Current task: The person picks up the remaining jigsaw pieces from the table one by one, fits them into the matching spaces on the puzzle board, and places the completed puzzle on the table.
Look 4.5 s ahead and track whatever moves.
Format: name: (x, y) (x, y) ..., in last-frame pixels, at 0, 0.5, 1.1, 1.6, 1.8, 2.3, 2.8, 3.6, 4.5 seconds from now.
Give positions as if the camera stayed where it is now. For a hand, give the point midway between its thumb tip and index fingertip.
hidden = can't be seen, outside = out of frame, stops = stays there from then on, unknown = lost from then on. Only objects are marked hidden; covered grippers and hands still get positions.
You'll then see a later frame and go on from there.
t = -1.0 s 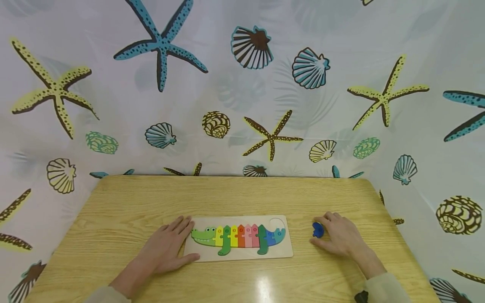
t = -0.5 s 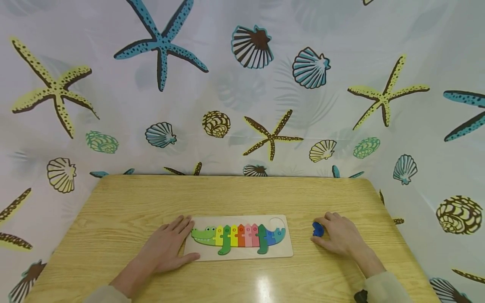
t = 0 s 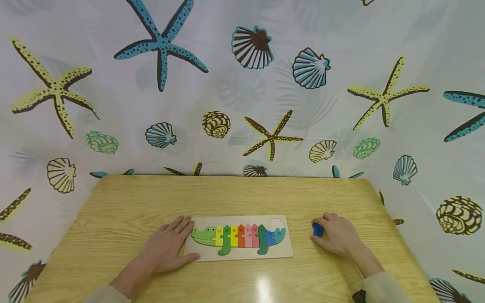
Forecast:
dark blue puzzle piece: (318, 230) (316, 229) (310, 227) (305, 224) (302, 223) (297, 223) (291, 222) (286, 224) (283, 224)
right hand: (292, 222) (291, 221) (285, 220) (282, 217) (279, 216) (276, 216) (270, 216) (265, 218) (263, 217)

